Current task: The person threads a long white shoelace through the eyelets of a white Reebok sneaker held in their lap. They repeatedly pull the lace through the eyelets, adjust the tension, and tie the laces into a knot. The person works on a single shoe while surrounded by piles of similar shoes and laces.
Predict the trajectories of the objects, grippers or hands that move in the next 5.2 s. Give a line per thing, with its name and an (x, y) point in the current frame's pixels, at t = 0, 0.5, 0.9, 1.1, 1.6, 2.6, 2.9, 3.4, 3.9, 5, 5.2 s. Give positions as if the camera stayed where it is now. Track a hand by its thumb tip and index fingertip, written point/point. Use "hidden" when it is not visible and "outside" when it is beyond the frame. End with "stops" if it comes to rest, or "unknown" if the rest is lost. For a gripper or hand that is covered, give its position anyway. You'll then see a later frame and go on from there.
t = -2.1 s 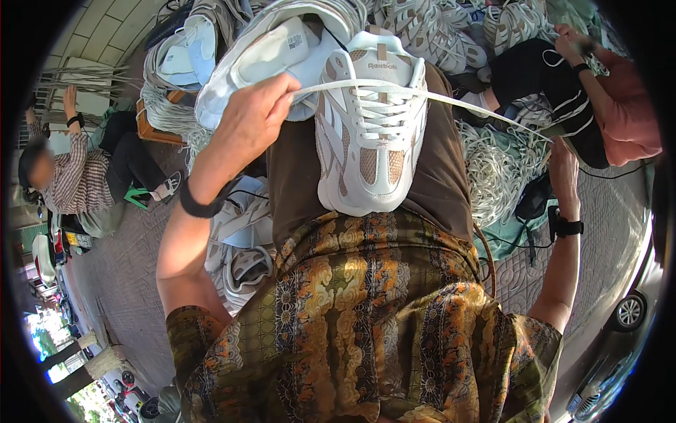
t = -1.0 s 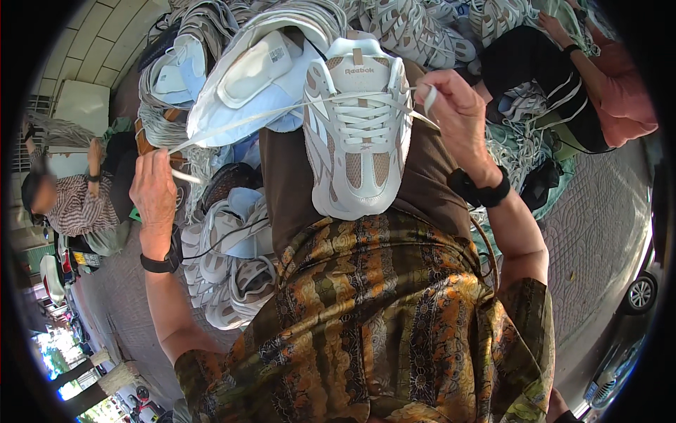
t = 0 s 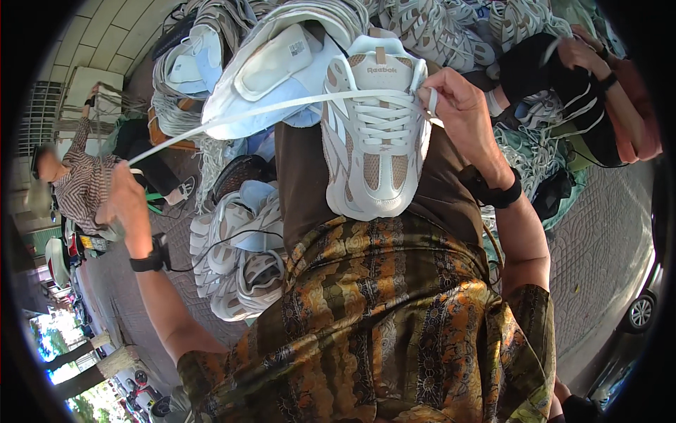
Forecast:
long white shoelace: (380, 106) (383, 108) (383, 107) (384, 107) (385, 106) (363, 115) (361, 118) (386, 110) stops
left hand: (124, 169)/(123, 160) (152, 178)/(152, 177) (319, 97)/(313, 90) (342, 85)/(336, 74) (326, 104)/(343, 82) (320, 91)/(323, 96) (320, 90)/(320, 93) (330, 77)/(332, 77) (345, 104)/(342, 95) (332, 83)/(335, 68) (334, 75)/(347, 60)
right hand: (432, 96)/(424, 88) (428, 90)/(428, 93) (429, 91)/(431, 92) (429, 91)/(431, 93) (423, 107)/(417, 91) (360, 87)/(360, 87) (351, 91)/(351, 88) (492, 62)/(489, 54) (488, 72)/(483, 55) (461, 61)/(469, 77) (460, 53)/(465, 59)

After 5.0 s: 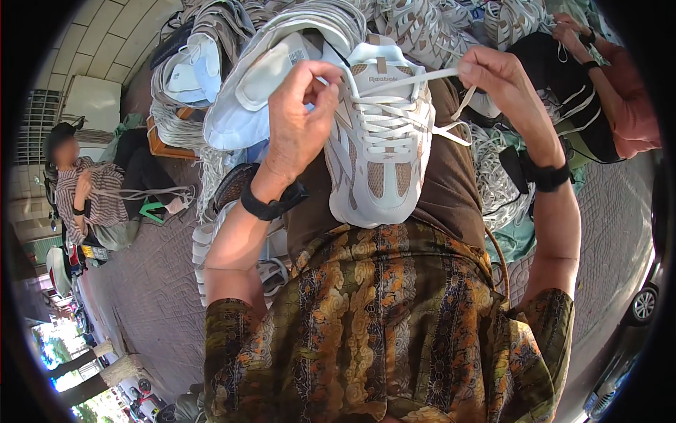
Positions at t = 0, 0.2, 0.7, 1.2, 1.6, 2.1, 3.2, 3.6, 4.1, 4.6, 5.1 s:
left hand: (334, 91)/(337, 77) (336, 83)/(349, 68) (367, 70)/(378, 60) (408, 92)/(410, 90) (404, 98)/(402, 95) (346, 79)/(344, 77) (191, 162)/(185, 149) (315, 112)/(321, 92) (306, 95)/(306, 90) (264, 107)/(259, 105) (242, 114)/(240, 113)
right hand: (462, 68)/(469, 83) (460, 58)/(464, 64) (442, 100)/(432, 87) (433, 99)/(431, 98) (424, 93)/(426, 88) (467, 77)/(445, 83) (429, 101)/(434, 91) (429, 94)/(423, 96) (433, 85)/(421, 96) (431, 78)/(421, 88) (430, 72)/(425, 63)

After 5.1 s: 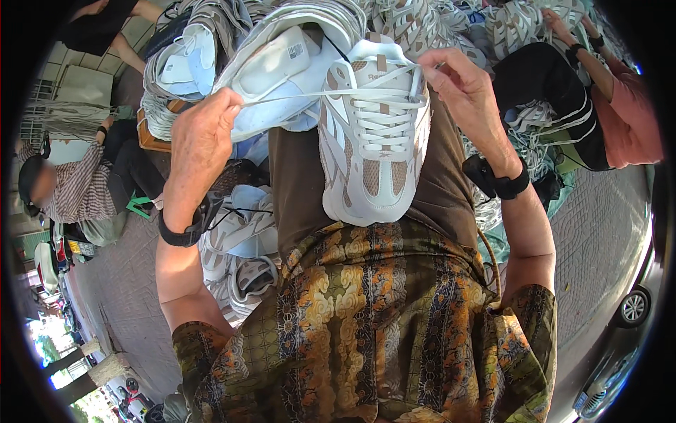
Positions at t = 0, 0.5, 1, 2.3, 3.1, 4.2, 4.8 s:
long white shoelace: (382, 108) (378, 114) (368, 116) (384, 107) stops
left hand: (237, 107)/(235, 105) (248, 76)/(259, 65) (241, 58)/(249, 48) (232, 101)/(235, 82) (258, 104)/(260, 85) (226, 164)/(223, 159) (219, 182)/(220, 166)
right hand: (429, 73)/(425, 63) (396, 93)/(394, 86) (374, 99)/(380, 94) (416, 64)/(414, 57) (418, 112)/(426, 107) (495, 69)/(492, 62) (549, 130)/(546, 127)

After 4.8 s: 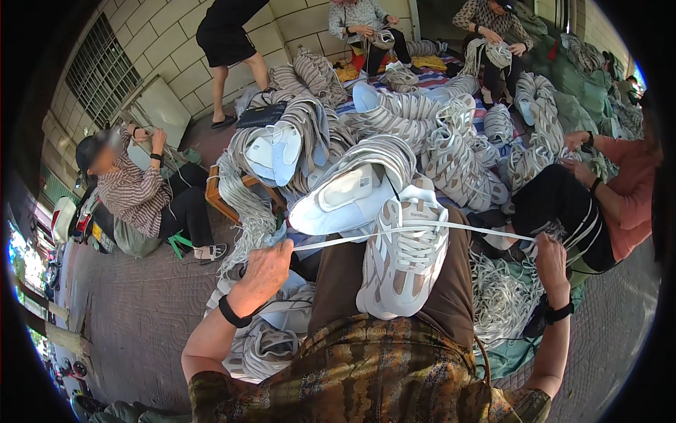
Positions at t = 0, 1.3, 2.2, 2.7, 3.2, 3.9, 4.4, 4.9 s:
left hand: (282, 257)/(287, 246) (285, 251)/(286, 245) (383, 206)/(383, 201) (381, 208)/(384, 203) (385, 217)/(387, 210) (388, 218)/(388, 215) (387, 221)/(388, 219) (388, 217)/(392, 214)
right hand: (545, 248)/(543, 246) (459, 219)/(458, 218) (452, 233)/(450, 229) (448, 226)/(446, 222) (448, 226)/(447, 224) (457, 220)/(456, 216) (409, 221)/(406, 214) (415, 217)/(415, 213)

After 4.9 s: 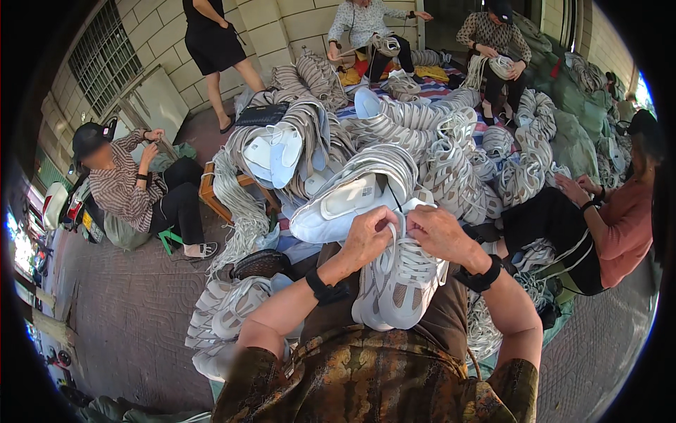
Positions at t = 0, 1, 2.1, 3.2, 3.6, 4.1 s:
left hand: (389, 229)/(393, 226) (407, 224)/(404, 224) (396, 217)/(411, 210) (399, 225)/(405, 222) (420, 220)/(424, 215) (434, 242)/(436, 239)
right hand: (417, 231)/(416, 227) (432, 228)/(434, 220) (443, 224)/(442, 222) (472, 220)/(472, 213) (446, 248)/(444, 236) (446, 244)/(447, 245)

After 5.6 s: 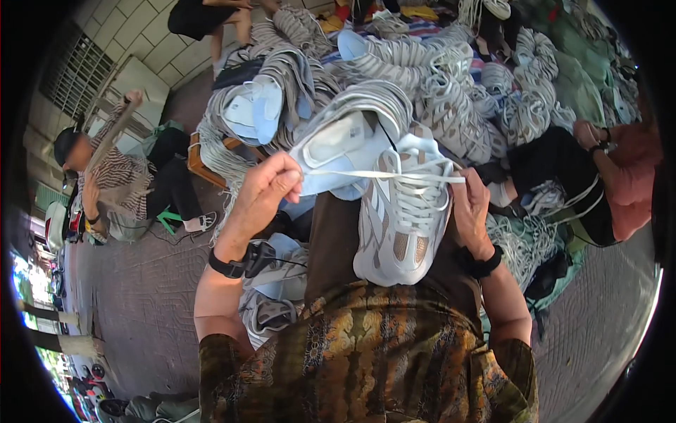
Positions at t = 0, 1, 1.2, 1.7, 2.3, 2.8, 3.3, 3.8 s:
long white shoelace: (418, 190) (415, 193) (412, 192) (413, 194) (416, 192) (402, 199) (385, 194) (382, 192)
left hand: (296, 173)/(296, 183) (315, 190)/(321, 177) (328, 194)/(331, 180) (353, 201)/(355, 196) (316, 160)/(320, 138) (377, 147)/(381, 150) (371, 153)/(378, 148) (359, 161)/(371, 156)
right hand: (455, 177)/(454, 181) (450, 190)/(451, 187) (452, 190)/(452, 188) (451, 193)/(450, 195) (454, 179)/(449, 175) (448, 170)/(440, 173) (454, 174)/(447, 166) (447, 210)/(445, 174)

